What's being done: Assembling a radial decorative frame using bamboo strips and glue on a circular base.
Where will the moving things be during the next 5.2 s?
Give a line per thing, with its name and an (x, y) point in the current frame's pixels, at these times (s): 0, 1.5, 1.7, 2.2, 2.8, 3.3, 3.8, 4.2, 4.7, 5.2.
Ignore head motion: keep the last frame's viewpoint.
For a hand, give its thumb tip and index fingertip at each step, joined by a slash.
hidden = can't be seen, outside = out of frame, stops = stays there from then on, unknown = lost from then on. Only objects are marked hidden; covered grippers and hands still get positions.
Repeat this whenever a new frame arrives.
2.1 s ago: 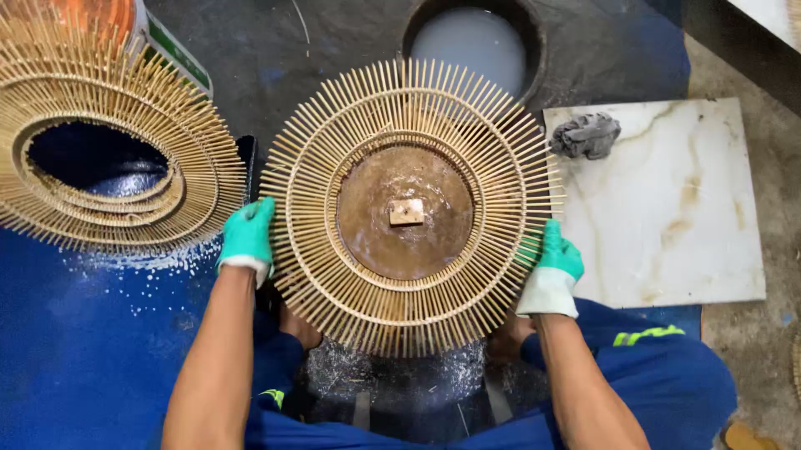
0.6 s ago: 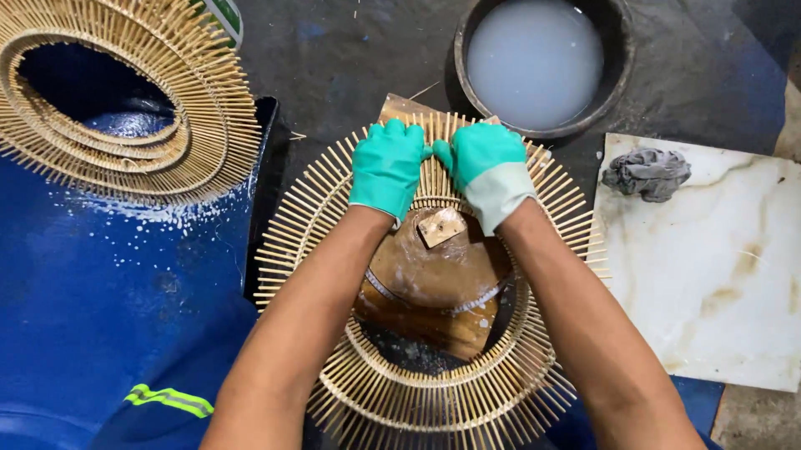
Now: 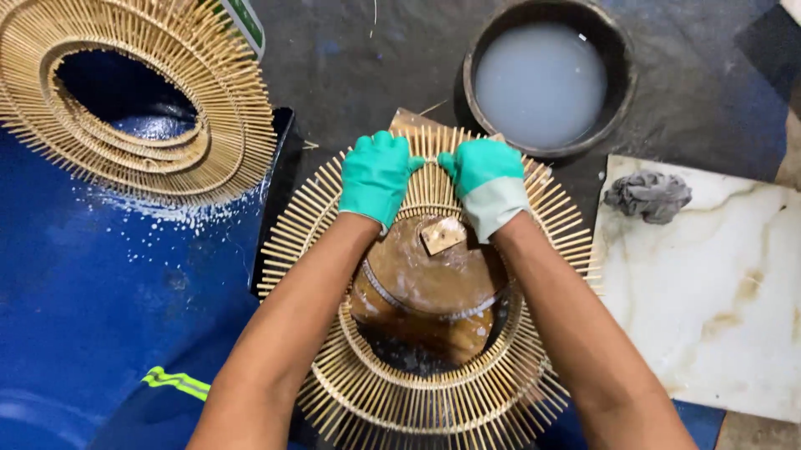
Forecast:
round bamboo sunburst frame: (428, 292) (425, 261) (432, 262) (446, 269) (433, 257) (437, 265) (440, 258) (437, 265) (440, 244) (456, 253)
left hand: (422, 162)/(398, 152) (281, 245)/(293, 254) (285, 231)/(294, 240) (352, 162)/(335, 150) (302, 202)/(290, 200) (313, 198)/(286, 190) (407, 213)/(394, 188) (404, 204)/(395, 196) (297, 224)/(275, 227) (242, 255)/(265, 250)
right hand: (440, 162)/(465, 168) (573, 185)/(574, 190) (594, 209)/(590, 219) (613, 299)/(594, 311) (580, 320)/(570, 336) (594, 314)/(585, 306) (586, 297)/(580, 299) (579, 311)/(574, 309) (590, 301)/(582, 295) (614, 311)/(609, 298)

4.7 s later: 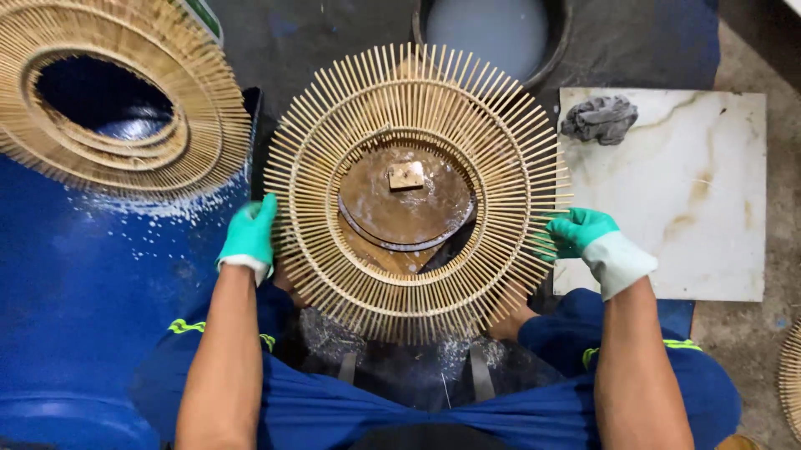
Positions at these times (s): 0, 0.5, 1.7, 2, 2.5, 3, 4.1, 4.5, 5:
round bamboo sunburst frame: (412, 198) (423, 197) (417, 207) (414, 202) (411, 194) (414, 185) (405, 170) (411, 172) (415, 176)
long dark metal file: hidden hidden hidden hidden hidden hidden hidden outside (621, 373)
left hand: (279, 201)/(261, 210) (232, 227)/(252, 222) (236, 219)/(266, 211) (232, 219)/(263, 211) (237, 213)/(264, 208) (241, 194)/(266, 197) (407, 227)/(374, 173) (413, 228)/(361, 170) (399, 235)/(360, 173)
right hand: (555, 224)/(548, 222) (576, 228)/(571, 218) (560, 212)/(558, 204) (558, 204)/(557, 194) (562, 195)/(561, 187) (561, 187)/(562, 180) outside outside (615, 358)/(613, 359)

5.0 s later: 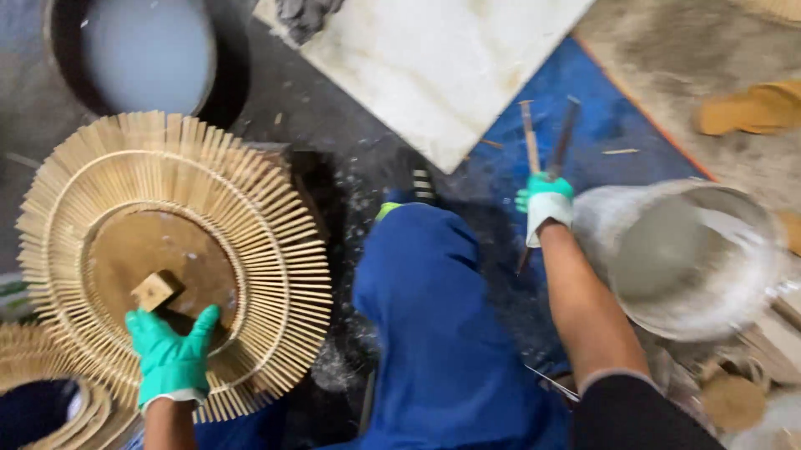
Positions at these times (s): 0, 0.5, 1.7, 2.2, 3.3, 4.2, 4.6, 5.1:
round bamboo sunburst frame: (169, 273) (174, 276) (86, 380) (86, 380) (140, 301) stops
wooden disc base with centre block: (163, 280) (164, 286) (53, 403) (53, 403) (126, 312) (129, 314) (129, 315) (119, 314)
long dark metal file: (549, 185) (537, 183) hidden (175, 219) (265, 129) (315, 331) (326, 339) (248, 162)
thin bamboo stick: (533, 156) (524, 149) (181, 256) (192, 265) (295, 162) (289, 281) (316, 303) (254, 197)
left hand: (214, 317)/(138, 312) (218, 327)/(139, 320) (148, 406)/(155, 389) (169, 323)/(164, 315) (204, 305)/(123, 295) (208, 300)/(124, 288) (209, 302)/(125, 284) (201, 303)/(125, 289)
right hand: (533, 178)/(534, 180) (519, 189)/(518, 198) (163, 288)/(209, 258) (139, 246)/(145, 228) (276, 167)/(294, 160) (278, 304)/(281, 312) (292, 316)/(293, 323) (234, 193)/(261, 188)

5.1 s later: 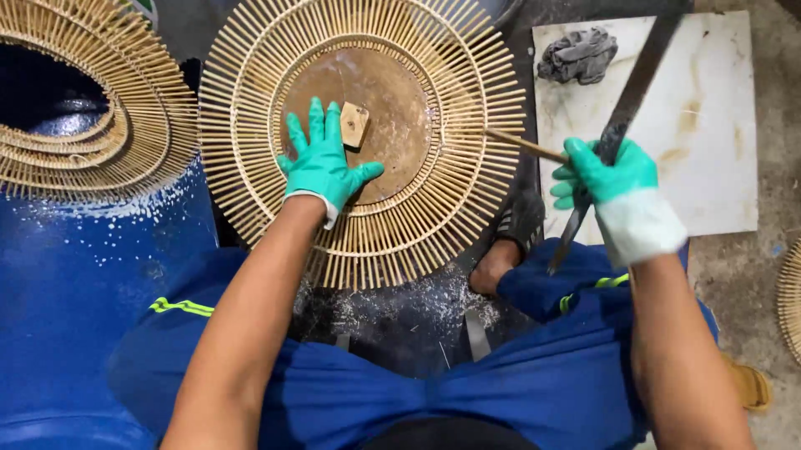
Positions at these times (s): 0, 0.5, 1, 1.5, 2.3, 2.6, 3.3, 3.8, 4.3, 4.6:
long dark metal file: (612, 138) (558, 123) (557, 146) (632, 145) (574, 242) (579, 230) (582, 128) (509, 279) (504, 284) (512, 295)
thin bamboo stick: (551, 154) (537, 150) (536, 167) (575, 150) (465, 230) (471, 217) (543, 155) (512, 206) (476, 263) (493, 275)
left hand: (381, 174)/(330, 106) (374, 178)/(338, 102) (370, 173)/(336, 98) (364, 178)/(332, 104) (377, 166)/(337, 91) (375, 169)/(338, 94) (378, 171)/(332, 95) (381, 161)/(324, 93) (374, 158)/(338, 82) (378, 162)/(344, 83)
right hand: (572, 144)/(572, 155) (526, 137)/(550, 152) (530, 151)/(547, 164) (609, 127)/(586, 146) (489, 207)/(474, 205) (490, 197)/(477, 197) (540, 145)/(552, 152) (499, 245)/(485, 242) (490, 261)/(471, 264) (494, 256)/(478, 269)

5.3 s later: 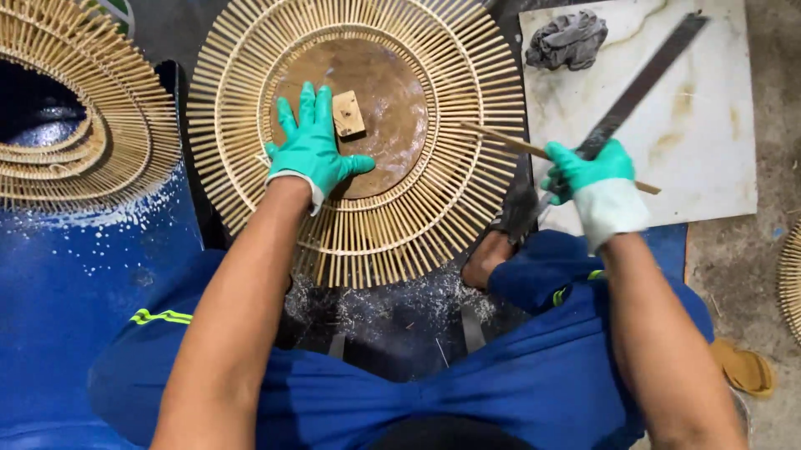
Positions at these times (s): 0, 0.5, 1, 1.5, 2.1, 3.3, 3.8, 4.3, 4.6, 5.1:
long dark metal file: (603, 131) (573, 134) (559, 147) (587, 137) (566, 135) (622, 236) (579, 246) (570, 263) (575, 269) (654, 232)
thin bamboo stick: (558, 157) (540, 162) (531, 177) (559, 159) (544, 166) (501, 197) (494, 214) (457, 239) (477, 236) (511, 202)
left hand: (373, 170)/(321, 91) (367, 177)/(330, 90) (363, 179)/(336, 87) (373, 177)/(335, 93) (357, 188)/(345, 102) (373, 169)/(323, 95) (369, 178)/(328, 98) (370, 176)/(331, 93) (367, 182)/(339, 97) (377, 172)/(330, 97)
right hand: (549, 144)/(561, 157) (531, 152)/(553, 155) (523, 167)/(540, 172) (549, 149)/(569, 157) (532, 156)/(552, 161) (531, 195)/(525, 185) (489, 215)/(478, 205) (478, 235)/(468, 223) (502, 232)/(490, 223) (533, 198)/(518, 191)

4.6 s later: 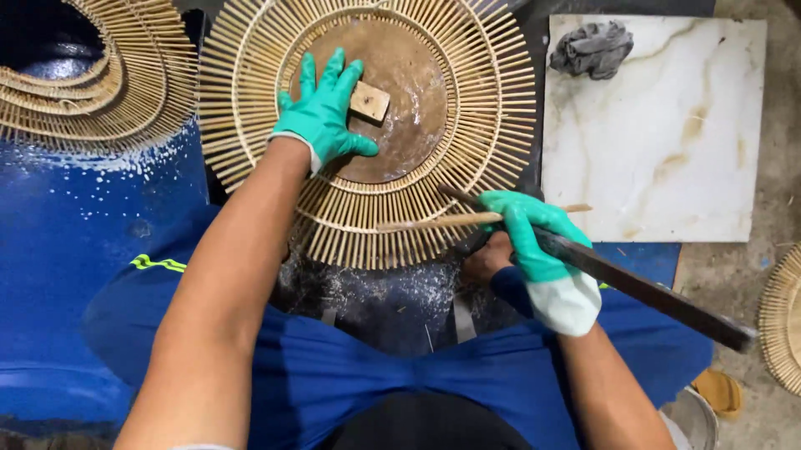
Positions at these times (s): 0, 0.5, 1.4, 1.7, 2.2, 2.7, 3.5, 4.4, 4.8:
long dark metal file: (582, 259) (664, 231) (620, 224) (664, 192) (600, 153) (579, 165) (536, 277) (528, 278) (513, 267)
thin bamboo stick: (486, 217) (523, 187) (510, 195) (539, 179) (555, 175) (528, 169) (529, 262) hidden hidden
left hand: (373, 156)/(353, 63) (385, 147)/(344, 62) (367, 157)/(361, 66) (355, 160)/(364, 72) (372, 153)/(346, 60) (374, 155)/(351, 63) (378, 155)/(353, 62) stops
right hand: (512, 215)/(501, 205) (546, 185)/(531, 177) (528, 192)/(518, 182) (558, 169)/(544, 167) (550, 167)/(553, 179) (550, 163)/(553, 160) (538, 241)/(513, 223) (533, 236)/(517, 214) (511, 227)/(495, 206)

